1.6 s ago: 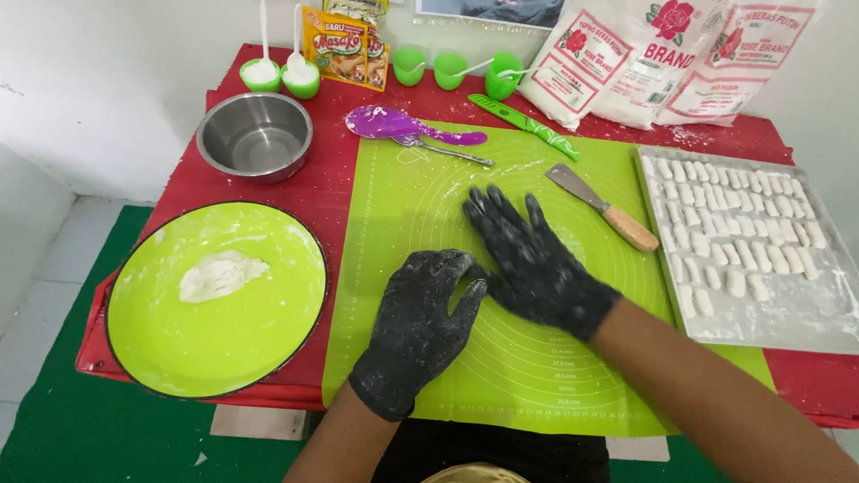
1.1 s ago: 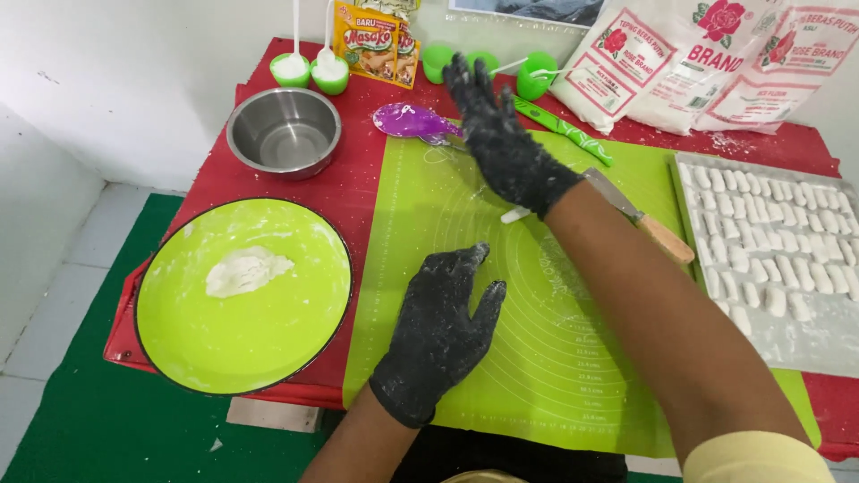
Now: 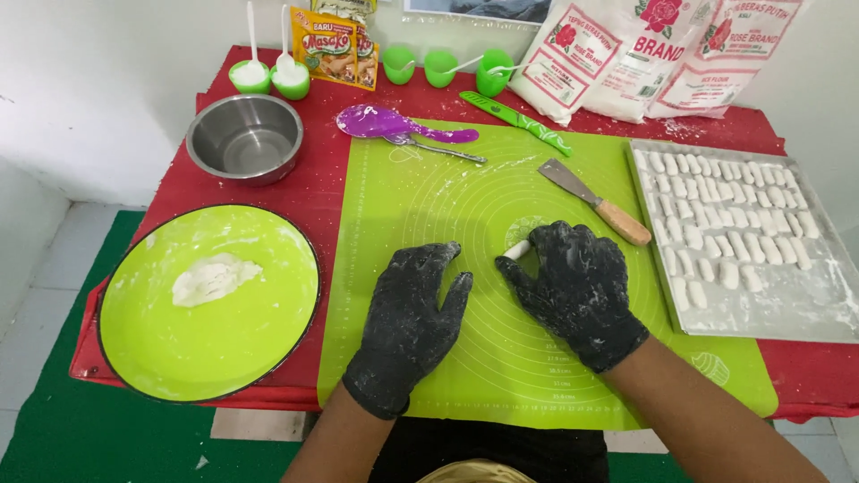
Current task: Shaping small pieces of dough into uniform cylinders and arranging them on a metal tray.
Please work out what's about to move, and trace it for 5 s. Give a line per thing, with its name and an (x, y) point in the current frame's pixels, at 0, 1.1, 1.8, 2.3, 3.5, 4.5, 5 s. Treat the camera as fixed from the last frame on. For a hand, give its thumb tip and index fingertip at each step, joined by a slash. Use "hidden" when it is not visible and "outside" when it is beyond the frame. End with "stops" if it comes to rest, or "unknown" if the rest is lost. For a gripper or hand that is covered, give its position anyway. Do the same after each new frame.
small white dough cylinder: (517, 250) (481, 208) (527, 263) (529, 261) (481, 207) (488, 208) (491, 209)
left hand: (470, 279)/(458, 248) (457, 274)/(432, 232) (464, 277)/(451, 245) (465, 278)/(455, 245) (458, 276)/(439, 243) (463, 277)/(451, 246) (461, 279)/(450, 248)
right hand: (505, 268)/(536, 242) (454, 122)/(401, 82) (558, 325)/(563, 256) (513, 280)/(543, 257) (452, 124)/(423, 74) (485, 278)/(491, 210) (441, 101)/(424, 54)

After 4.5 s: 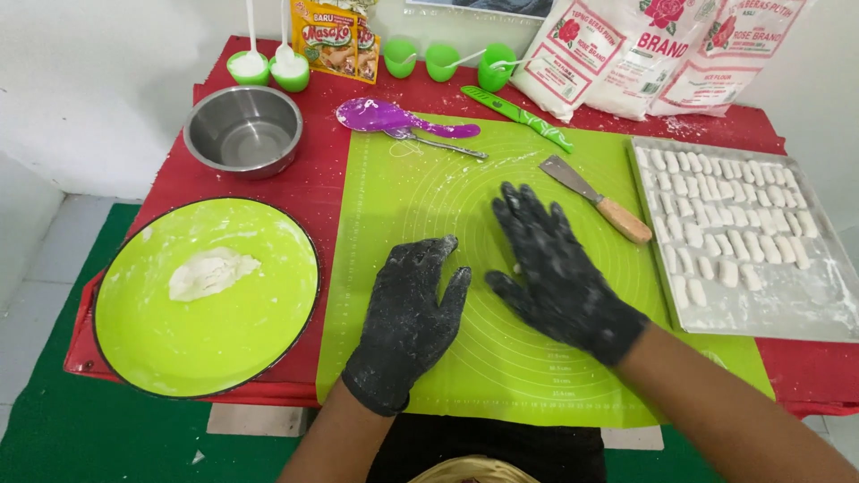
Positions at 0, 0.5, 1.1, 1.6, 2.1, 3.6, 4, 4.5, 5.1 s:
small white dough cylinder: (491, 204) (494, 205) (518, 251) (527, 269) (496, 207) hidden (492, 198) (519, 231) (537, 278)
right hand: (489, 275)/(496, 206) (445, 94)/(429, 47) (527, 335)/(517, 263) (502, 277)/(516, 201) (454, 103)/(430, 61) (478, 221)/(480, 160) (492, 73)/(478, 6) (535, 312)/(520, 245) (512, 301)/(535, 224)

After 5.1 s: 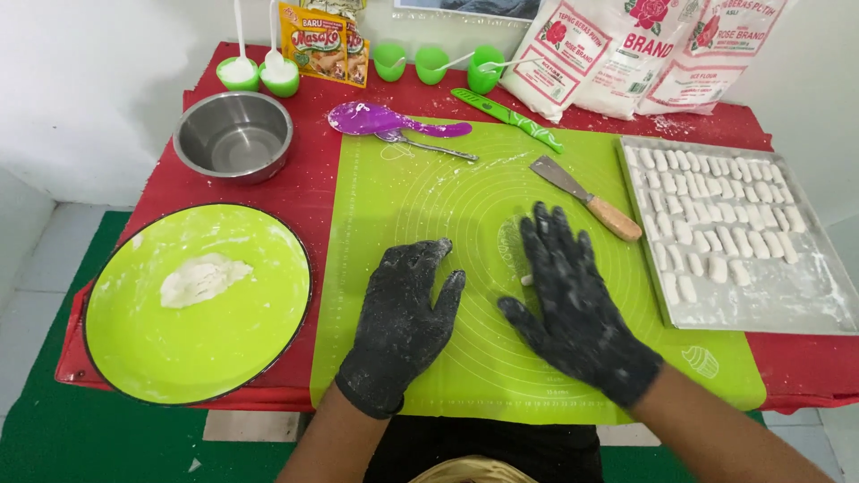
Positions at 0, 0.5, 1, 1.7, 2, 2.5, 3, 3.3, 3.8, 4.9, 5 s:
small white dough cylinder: (529, 279) (498, 214) (489, 217) (533, 256) (533, 256) (533, 256) (533, 256) (533, 256) (533, 256) (479, 208) (478, 209)
metal scraper with wooden handle: (588, 199) (588, 199) (588, 199) (588, 199) (602, 198) (648, 163) (675, 194) (641, 194) (621, 202) (586, 206) (586, 206)
left hand: (459, 275)/(445, 245) (458, 276)/(442, 246) (465, 282)/(450, 247) (462, 276)/(448, 246) (464, 276)/(452, 246) (468, 279)/(464, 246) (468, 281)/(466, 247) (468, 282)/(464, 247) (469, 284)/(464, 250) (466, 281)/(451, 249) (466, 281)/(452, 249)
right hand: (505, 302)/(525, 225) (461, 132)/(433, 76) (482, 248)/(469, 188) (592, 267)/(596, 214) (600, 201)/(614, 211) (603, 160)/(610, 138) (664, 157)/(647, 164) (591, 169)/(605, 179) (569, 197)/(594, 168) (462, 176)/(455, 111) (477, 231)/(466, 172)

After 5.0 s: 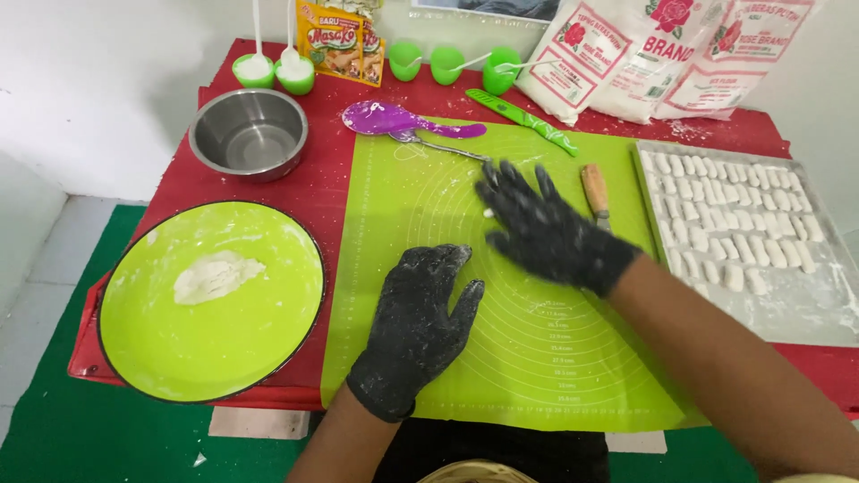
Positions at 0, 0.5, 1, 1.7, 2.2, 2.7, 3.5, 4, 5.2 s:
small white dough cylinder: (490, 212) (552, 267) (525, 235) (493, 197) (543, 253) (535, 266) (496, 200) (515, 233) (493, 203)
right hand: (488, 234)/(479, 174) (623, 306)/(628, 244) (491, 269)/(492, 208) (481, 131)/(473, 71) (590, 320)/(571, 264) (513, 292)/(535, 217) (471, 98)/(461, 33) (541, 309)/(519, 247) (458, 107)/(441, 52)

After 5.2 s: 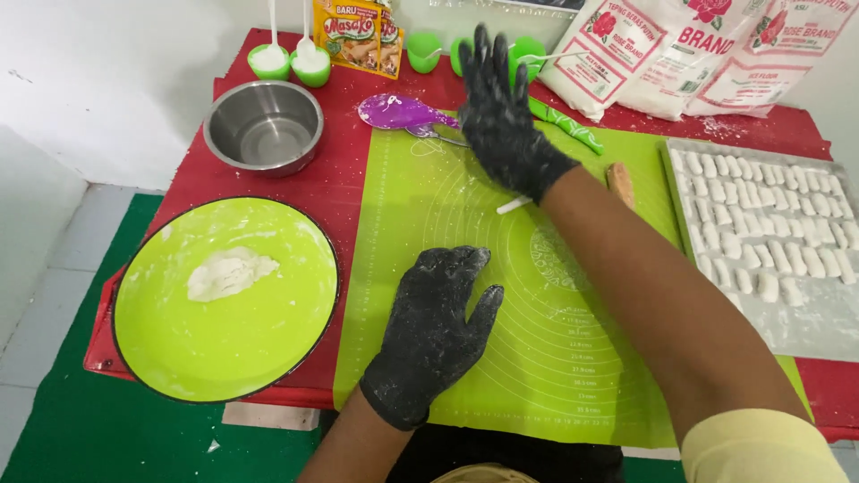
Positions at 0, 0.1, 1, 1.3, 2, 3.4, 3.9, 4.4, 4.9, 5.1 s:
small white dough cylinder: (514, 204) (518, 198) (580, 285) (567, 291) (520, 201) hidden (515, 189) (509, 213) (577, 273) (564, 274)
right hand: (480, 103)/(464, 45) (506, 88)/(478, 17) (633, 337)/(630, 284) (548, 330)/(567, 249) (504, 72)/(466, 14) (510, 276)/(511, 208) (525, 63)/outside (515, 267)/(507, 205) (646, 343)/(663, 269) (561, 337)/(579, 251)

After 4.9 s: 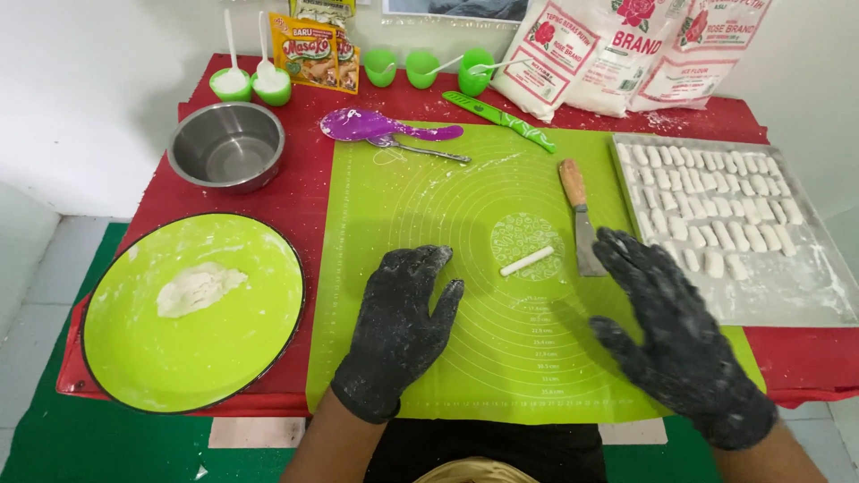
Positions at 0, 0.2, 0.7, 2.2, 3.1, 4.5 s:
small white dough cylinder: (526, 262) (515, 264) (469, 214) (482, 197) stops
metal scraper with wooden handle: (581, 215) (581, 215) (581, 215) (583, 130) (556, 132) (550, 135)
left hand: (458, 284)/(445, 253) (458, 284)/(445, 252) (455, 282)/(438, 250) (429, 117)/(438, 113) (437, 155)/(444, 132) (440, 166)/(449, 142)
right hand: (592, 321)/(599, 251) (517, 324)/(523, 240) (433, 142)/(411, 93) (564, 119)/(580, 121) (535, 126)/(540, 106) (534, 122)/(545, 123)

